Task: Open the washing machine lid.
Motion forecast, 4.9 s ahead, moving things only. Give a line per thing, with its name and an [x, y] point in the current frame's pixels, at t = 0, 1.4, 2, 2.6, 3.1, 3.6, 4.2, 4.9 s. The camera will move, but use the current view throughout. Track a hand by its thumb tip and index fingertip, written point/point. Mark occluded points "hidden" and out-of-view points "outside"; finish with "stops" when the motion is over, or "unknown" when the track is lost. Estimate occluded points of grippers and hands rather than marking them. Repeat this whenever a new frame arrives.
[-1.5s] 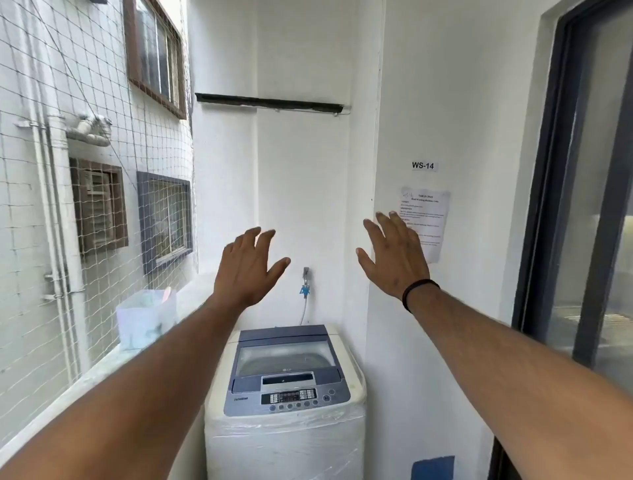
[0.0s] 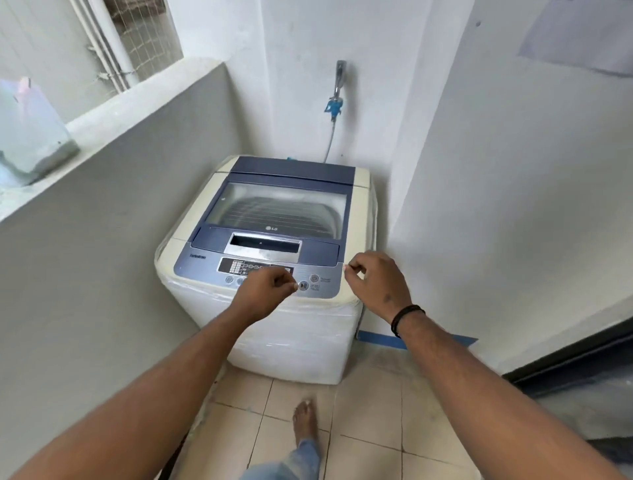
washing machine lid: [275, 216] [276, 205] [278, 153] [292, 130] [295, 133] [295, 133] [298, 130] [292, 127]
left hand: [296, 286]/[290, 291] [271, 250]/[267, 239] [276, 153]/[273, 136] [296, 87]/[283, 63] [297, 81]/[289, 61] [294, 86]/[292, 63] [302, 104]/[290, 75] [300, 145]/[300, 161]
right hand: [348, 267]/[352, 277] [296, 241]/[286, 239] [295, 160]/[295, 137] [312, 91]/[316, 68] [324, 91]/[322, 62] [322, 94]/[325, 63] [327, 104]/[334, 73] [333, 157]/[334, 156]

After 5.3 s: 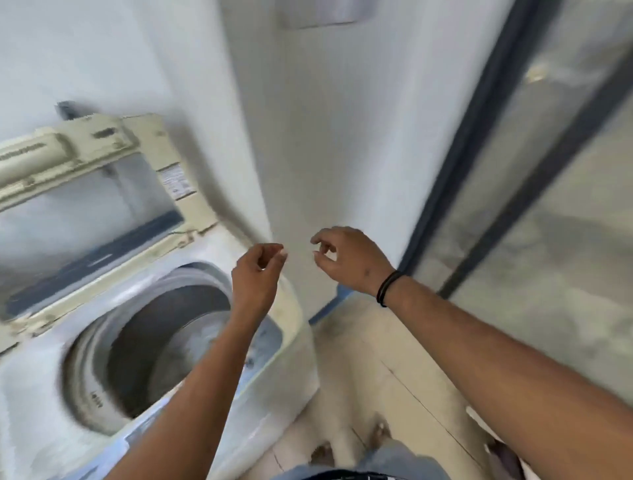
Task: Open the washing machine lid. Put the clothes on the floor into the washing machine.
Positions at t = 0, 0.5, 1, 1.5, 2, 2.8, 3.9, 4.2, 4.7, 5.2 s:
red checked cloth: hidden outside outside outside outside outside [381, 305] [278, 301] [166, 313] [189, 352]
left hand: [282, 251]/[282, 250] outside outside outside outside outside [345, 335]/[360, 336] [227, 324]/[242, 323] [123, 337]/[129, 327] [146, 371]/[149, 365]
right hand: [314, 253]/[312, 244] outside outside outside outside outside [460, 273]/[457, 273] [319, 261]/[313, 261] [184, 266]/[175, 264] [183, 314]/[180, 317]

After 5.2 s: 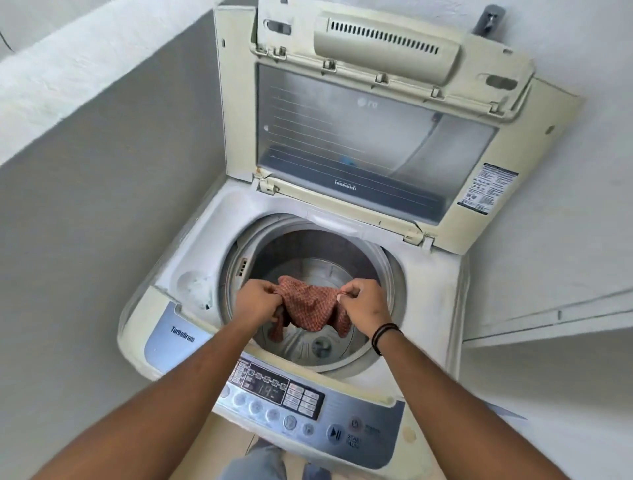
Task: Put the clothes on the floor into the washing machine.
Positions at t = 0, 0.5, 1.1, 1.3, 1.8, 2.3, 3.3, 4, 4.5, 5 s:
red checked cloth: [311, 303] [308, 321] stops
left hand: [278, 299]/[283, 301] [286, 290]/[285, 289] [363, 336]/[364, 345] [435, 428]/[426, 446] outside unknown
right hand: [342, 298]/[338, 297] [330, 302]/[330, 297] [388, 355]/[381, 362] [470, 474]/[457, 479] outside unknown

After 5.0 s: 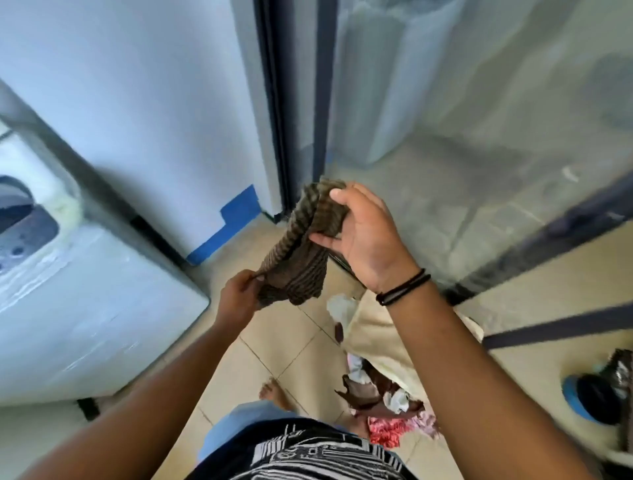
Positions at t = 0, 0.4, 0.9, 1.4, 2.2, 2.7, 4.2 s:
dark grey-brown checked cloth: [302, 247] [160, 236] outside outside outside outside hidden
left hand: [259, 279]/[265, 285] [92, 265]/[103, 265] outside outside outside outside [274, 198]/[275, 203]
right hand: [328, 199]/[327, 196] [146, 171]/[143, 170] outside outside outside outside [314, 216]/[306, 225]

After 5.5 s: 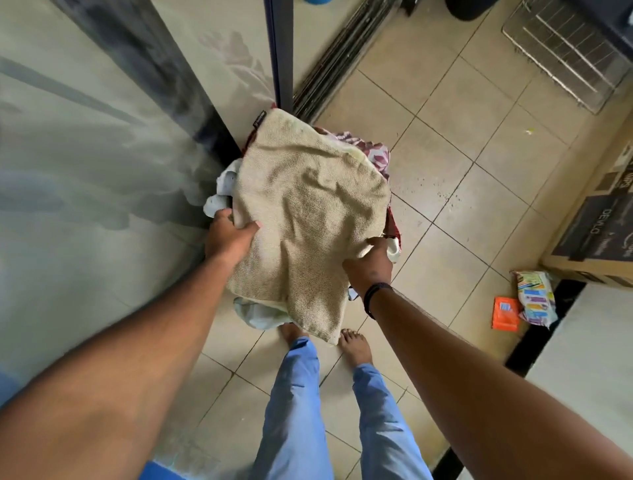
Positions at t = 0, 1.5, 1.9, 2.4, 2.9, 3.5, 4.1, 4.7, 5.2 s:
beige towel: [307, 218] [547, 180] hidden hidden hidden hidden outside outside outside
left hand: [260, 221]/[235, 213] [86, 218]/[155, 346] unknown
right hand: [348, 263]/[366, 243] outside unknown

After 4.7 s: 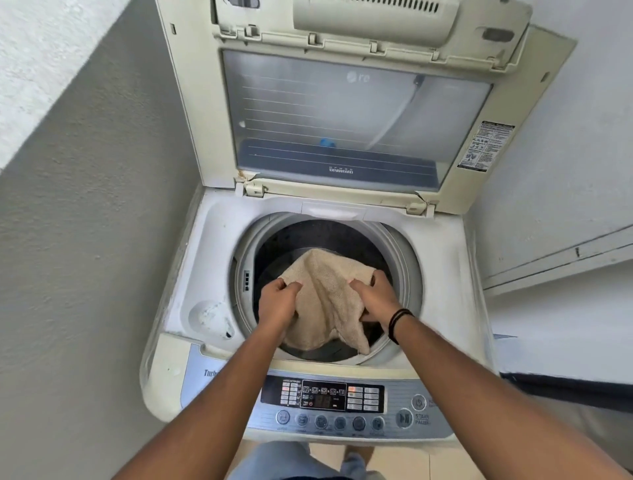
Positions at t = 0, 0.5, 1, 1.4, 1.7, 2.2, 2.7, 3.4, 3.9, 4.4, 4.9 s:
beige towel: [324, 299] [327, 313] [327, 313] hidden hidden hidden hidden hidden hidden hidden hidden
left hand: [301, 285]/[299, 294] [310, 284]/[309, 280] [496, 375]/[494, 392] outside outside outside outside outside outside outside unknown
right hand: [350, 279]/[360, 277] [362, 293]/[362, 297] [516, 360]/[506, 361] outside outside outside outside outside outside unknown

